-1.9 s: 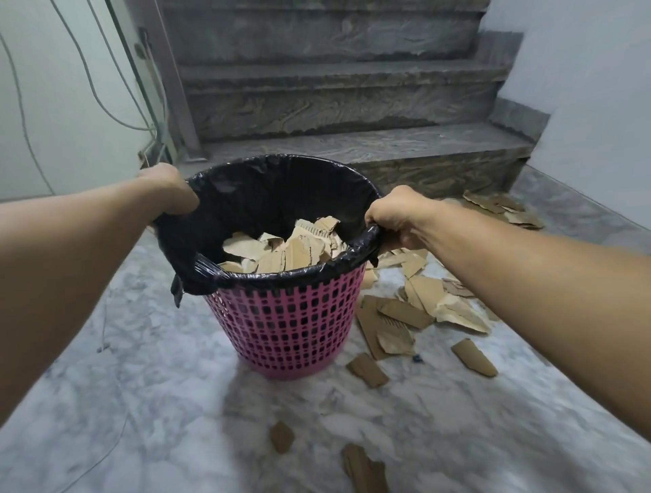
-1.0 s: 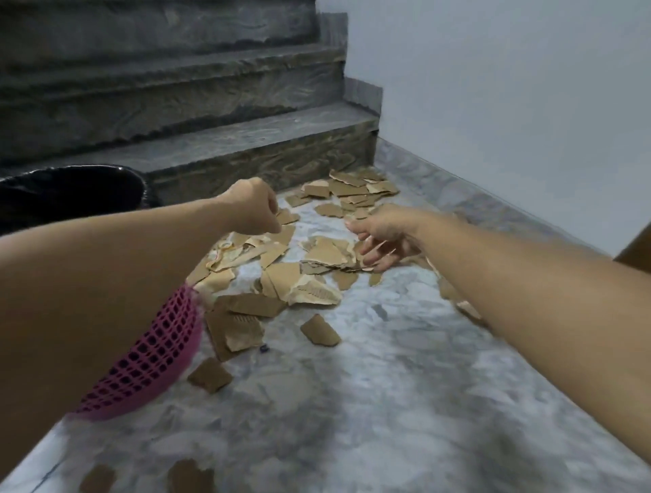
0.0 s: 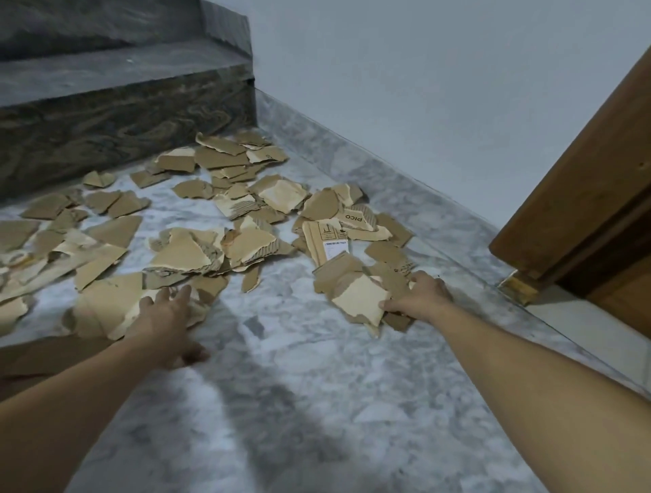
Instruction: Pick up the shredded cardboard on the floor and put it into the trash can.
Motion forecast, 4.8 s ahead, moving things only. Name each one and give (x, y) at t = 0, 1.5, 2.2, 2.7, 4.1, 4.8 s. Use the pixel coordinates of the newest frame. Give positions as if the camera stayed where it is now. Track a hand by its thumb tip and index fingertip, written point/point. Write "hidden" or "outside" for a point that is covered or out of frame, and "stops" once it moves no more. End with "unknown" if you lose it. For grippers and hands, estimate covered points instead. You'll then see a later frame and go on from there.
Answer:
bunch of brown cardboard scraps: (41, 361) (126, 392) (146, 384) (10, 301) outside outside
bunch of brown and cream cardboard scraps: (366, 293) (256, 333) (228, 356) (183, 257) outside outside
left hand: (214, 351)/(186, 281) (126, 356)/(67, 345) (144, 363)/(109, 347) outside unknown
right hand: (374, 306)/(407, 283) (236, 328)/(253, 315) (211, 352)/(223, 338) (141, 271)/(178, 248) unknown

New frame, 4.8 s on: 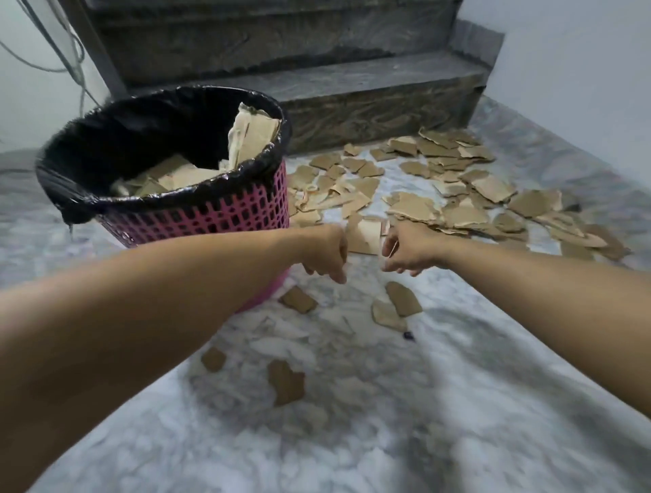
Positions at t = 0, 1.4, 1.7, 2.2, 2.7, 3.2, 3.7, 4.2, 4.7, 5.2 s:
few small brown cardboard scraps: (286, 382) (293, 376) (290, 399) (229, 354) (277, 342) (343, 142) (184, 134) hidden hidden hidden
few small tan cardboard scraps: (396, 306) (429, 322) (429, 319) (421, 315) (411, 301) (379, 143) (251, 132) hidden hidden hidden
left hand: (345, 278)/(340, 266) (297, 368)/(303, 357) (286, 383)/(296, 377) (220, 356)/(222, 340) (270, 347)/(271, 334) (361, 155)/(353, 140) (199, 113)/(195, 108) (343, 87)/(342, 85) (489, 206)/(473, 196) (520, 194)/(497, 188)
right hand: (382, 270)/(387, 261) (420, 310)/(415, 312) (421, 306)/(416, 308) (414, 305)/(406, 308) (417, 300)/(403, 295) (383, 148)/(372, 135) (227, 98)/(237, 95) (413, 108)/(413, 109) (610, 228)/(616, 230) outside

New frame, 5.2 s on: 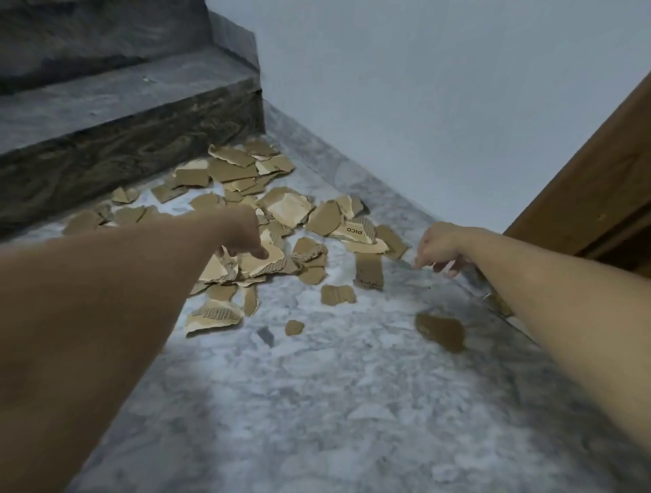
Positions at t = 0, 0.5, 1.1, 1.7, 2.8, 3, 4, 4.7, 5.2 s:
stack of tan cardboard scraps: (216, 267) (210, 264) (203, 260) (209, 270) (180, 262) (165, 279) (150, 310) outside outside
bunch of torn cardboard scraps: (440, 331) (440, 331) (401, 268) (331, 263) (271, 250) (239, 262) (217, 316) (36, 133) outside
left hand: (269, 255)/(249, 249) (306, 255)/(289, 243) (271, 261)/(251, 241) (220, 260)/(168, 280) (170, 273)/(165, 277) (154, 287)/(148, 290) (127, 309)/(116, 312) outside outside
right hand: (414, 265)/(422, 263) (433, 290)/(446, 279) (392, 264)/(391, 267) (321, 245)/(338, 239) (260, 235)/(262, 222) (227, 245)/(225, 238) (211, 331)/(209, 287) (22, 144)/(38, 130) outside

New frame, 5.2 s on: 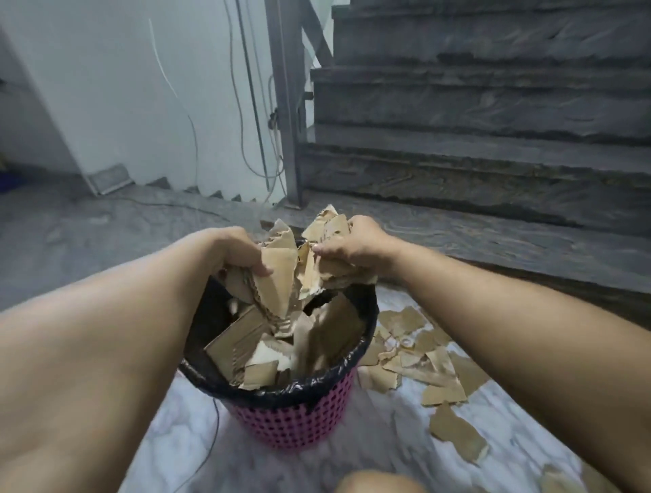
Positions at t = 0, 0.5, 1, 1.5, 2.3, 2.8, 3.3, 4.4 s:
pink trash can with black liner: (282, 361) (281, 351) (202, 344) (284, 334) (468, 480) stops
stack of tan cardboard scraps: (273, 272) (254, 324) (254, 324) (254, 324) hidden hidden hidden hidden
bunch of torn cardboard scraps: (328, 252) (307, 304) (307, 304) (307, 304) hidden hidden hidden hidden
left hand: (271, 278)/(258, 270) (186, 311)/(183, 308) (111, 288)/(91, 283) (203, 295)/(196, 293) (429, 291)/(418, 284) outside/(535, 456) outside/(492, 489) outside
right hand: (307, 250)/(332, 243) (350, 292)/(362, 288) (307, 286)/(306, 287) (370, 276)/(371, 271) (536, 352)/(536, 348) outside outside outside

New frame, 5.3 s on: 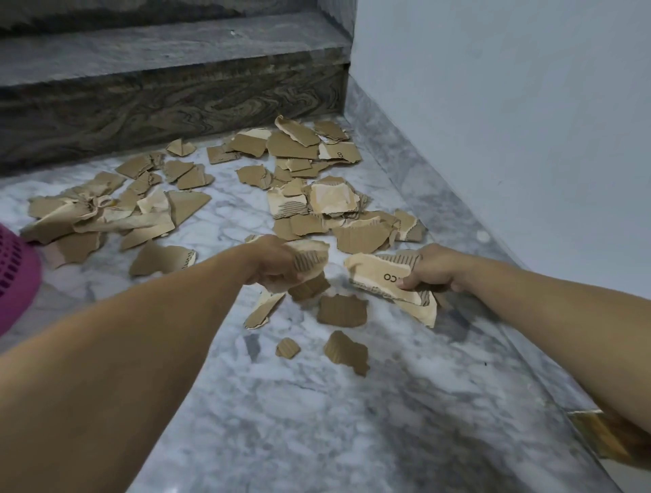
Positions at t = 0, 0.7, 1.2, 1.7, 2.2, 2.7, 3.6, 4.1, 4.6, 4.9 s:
bunch of corrugated cardboard scraps: (303, 264) (284, 310) (283, 305) (284, 313) (310, 346) (263, 257) (177, 257) (41, 110) outside outside
cardboard scraps with PICO print: (392, 282) (338, 311) (334, 379) (331, 385) (377, 294) (367, 239) (345, 243) (147, 94) outside outside
left hand: (298, 282)/(296, 268) (264, 317)/(268, 304) (275, 316)/(269, 295) (275, 328)/(267, 317) (286, 352)/(293, 342) (264, 275)/(256, 258) (178, 258)/(167, 234) (21, 121)/(38, 106) outside outside
right hand: (395, 290)/(405, 277) (341, 325)/(348, 294) (356, 384)/(342, 351) (357, 381)/(341, 365) (390, 306)/(387, 284) (376, 248)/(388, 225) (339, 248)/(352, 226) (157, 92)/(159, 86) outside outside

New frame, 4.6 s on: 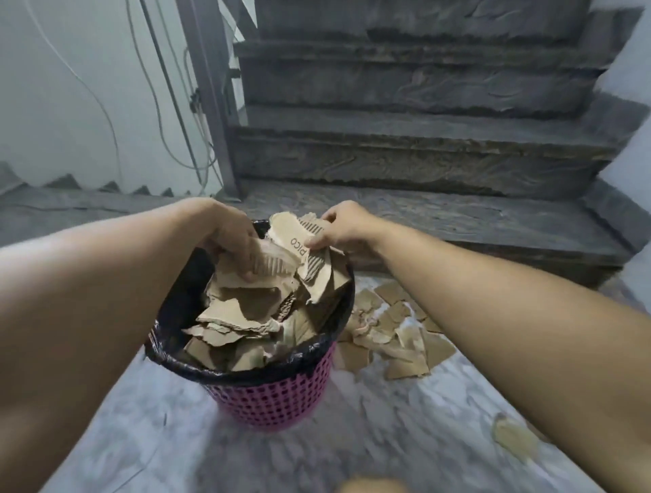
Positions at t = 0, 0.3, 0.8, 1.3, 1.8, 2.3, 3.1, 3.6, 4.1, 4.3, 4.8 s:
bunch of corrugated cardboard scraps: (259, 269) (232, 345) hidden hidden hidden hidden hidden hidden hidden hidden hidden
cardboard scraps with PICO print: (303, 249) (250, 314) hidden hidden hidden hidden hidden hidden hidden hidden hidden
handful of pale cardboard scraps: (516, 437) (516, 437) (516, 437) (516, 437) (522, 444) (515, 438) (538, 388) (539, 383) (449, 342) (407, 337) (360, 335)
handful of layered cardboard scraps: hidden hidden outside outside outside outside (630, 417) (585, 402) (515, 351) (474, 341) (428, 330)
left hand: (241, 282)/(254, 268) (254, 275)/(249, 265) (463, 275)/(453, 268) (556, 398)/(541, 379) (528, 446)/(511, 400) (521, 429)/(502, 415) (541, 384)/(525, 379) (538, 379)/(514, 363) (447, 340)/(435, 331) (411, 331)/(392, 326) (374, 326)/(334, 317)
right hand: (303, 247)/(316, 238) (340, 246)/(346, 239) (535, 284)/(540, 285) outside outside outside (635, 416)/(644, 418) (588, 405)/(602, 394) (515, 355)/(515, 347) (466, 339)/(470, 334) (423, 328)/(427, 307)

